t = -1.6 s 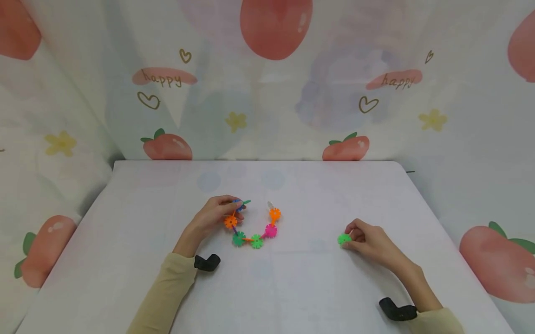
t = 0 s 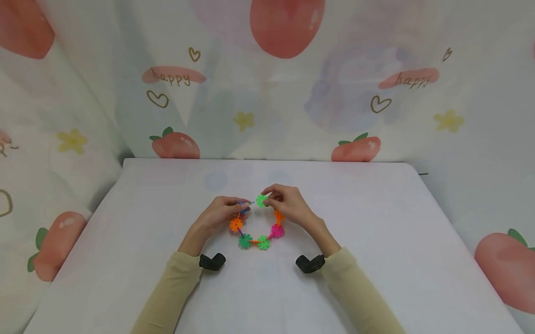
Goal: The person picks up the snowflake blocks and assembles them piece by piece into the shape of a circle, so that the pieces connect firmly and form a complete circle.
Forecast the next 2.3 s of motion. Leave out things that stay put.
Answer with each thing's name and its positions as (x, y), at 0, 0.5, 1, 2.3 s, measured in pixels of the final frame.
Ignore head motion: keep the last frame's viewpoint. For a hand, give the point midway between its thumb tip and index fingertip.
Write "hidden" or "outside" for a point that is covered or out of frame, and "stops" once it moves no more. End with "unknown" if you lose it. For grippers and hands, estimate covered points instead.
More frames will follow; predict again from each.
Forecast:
right hand: (273, 199) (267, 201) (285, 203) (278, 212)

